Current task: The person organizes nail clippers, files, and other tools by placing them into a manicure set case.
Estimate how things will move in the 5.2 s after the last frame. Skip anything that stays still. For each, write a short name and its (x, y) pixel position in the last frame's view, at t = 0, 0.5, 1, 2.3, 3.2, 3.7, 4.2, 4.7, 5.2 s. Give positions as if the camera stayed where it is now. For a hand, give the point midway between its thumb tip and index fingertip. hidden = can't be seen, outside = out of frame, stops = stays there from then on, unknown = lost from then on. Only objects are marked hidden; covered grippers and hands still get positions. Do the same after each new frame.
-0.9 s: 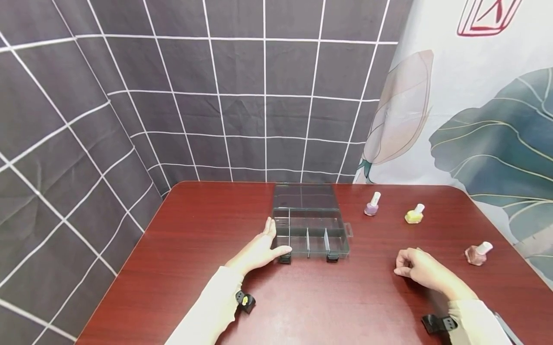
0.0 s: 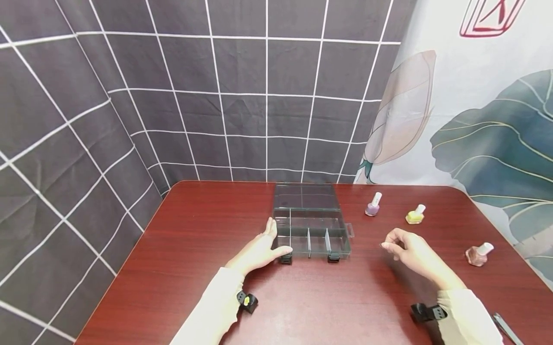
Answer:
small clear artificial nail tip: hidden (374, 237) (361, 231) (324, 224) (293, 225) (280, 233) (286, 243) stops
right hand: (390, 247) (382, 238) (368, 233) (331, 225) (298, 228) (287, 232) (290, 230) (308, 227) (326, 227)

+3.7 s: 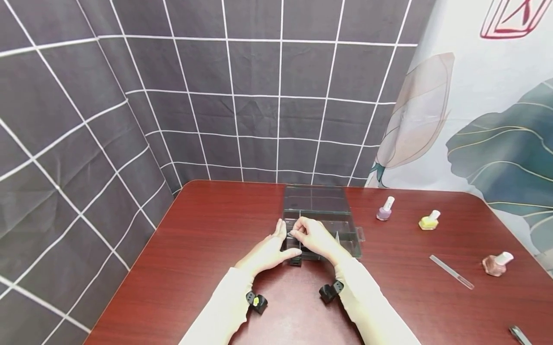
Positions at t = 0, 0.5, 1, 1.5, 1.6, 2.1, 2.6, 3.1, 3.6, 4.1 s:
small clear artificial nail tip: (289, 235) (296, 245) stops
right hand: (297, 234) (301, 232) (319, 229) (336, 230) (339, 230) (355, 237) (369, 244) (387, 251) (409, 260) (431, 272)

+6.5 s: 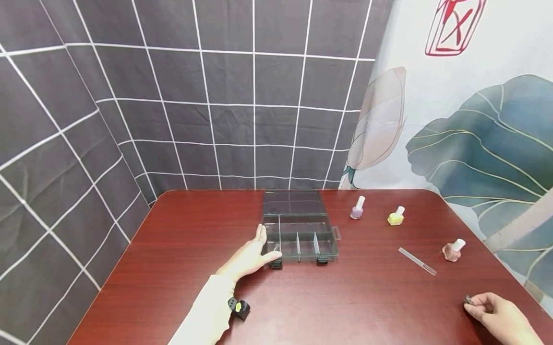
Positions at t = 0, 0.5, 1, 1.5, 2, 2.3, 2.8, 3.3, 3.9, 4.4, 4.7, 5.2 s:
silver nail clipper: (473, 304) (453, 287) (425, 268) (401, 255) (379, 247) (366, 245) (347, 240) (327, 239) (307, 235) (285, 236) (284, 235) (287, 241)
right hand: (473, 308) (455, 289) (429, 274) (404, 262) (382, 252) (369, 249) (350, 244) (330, 243) (311, 240) (289, 241) stops

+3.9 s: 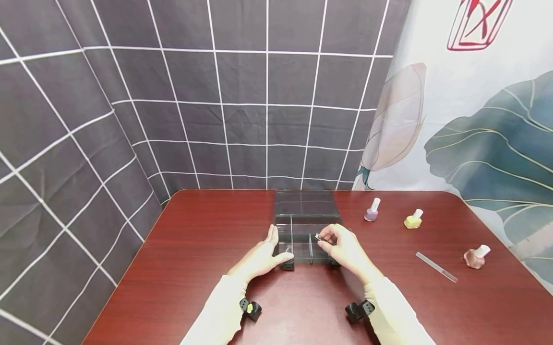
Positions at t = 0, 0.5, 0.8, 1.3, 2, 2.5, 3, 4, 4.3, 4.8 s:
silver nail clipper: (321, 238) (298, 238) (297, 237) (300, 242) (304, 250) stops
right hand: (324, 243) (302, 243) (300, 240) (303, 240) (324, 235) (341, 234) (363, 233) (421, 241) (438, 250) (441, 263)

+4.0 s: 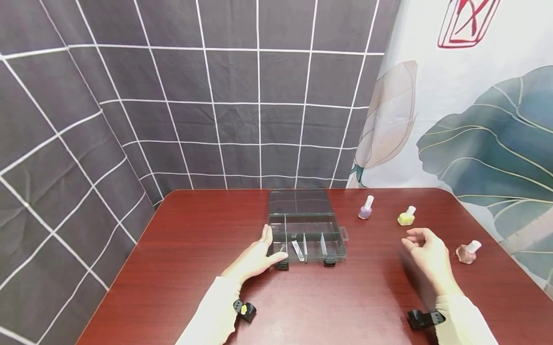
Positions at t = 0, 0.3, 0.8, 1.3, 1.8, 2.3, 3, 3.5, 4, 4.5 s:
glass nail file: (428, 263) (428, 263) (420, 257) (419, 255) (408, 249) (390, 241) (366, 229) (342, 220) (322, 219) (307, 226)
right hand: (413, 238) (430, 246) (433, 259) (432, 262) (419, 256) (400, 248) (377, 235) (353, 225) (331, 221) (316, 227)

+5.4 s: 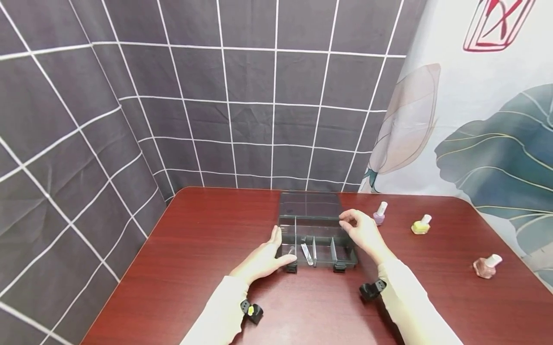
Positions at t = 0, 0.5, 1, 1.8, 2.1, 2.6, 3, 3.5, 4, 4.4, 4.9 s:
purple nail polish bottle: (379, 215) (379, 215) (379, 215) (379, 215) (379, 214) (380, 213) (379, 211) (366, 211) (342, 211) (320, 221) (314, 227)
right hand: (345, 221) (367, 219) (391, 217) (384, 216) (381, 219) (380, 218) (379, 216) (367, 216) (347, 217) (326, 225) (321, 231)

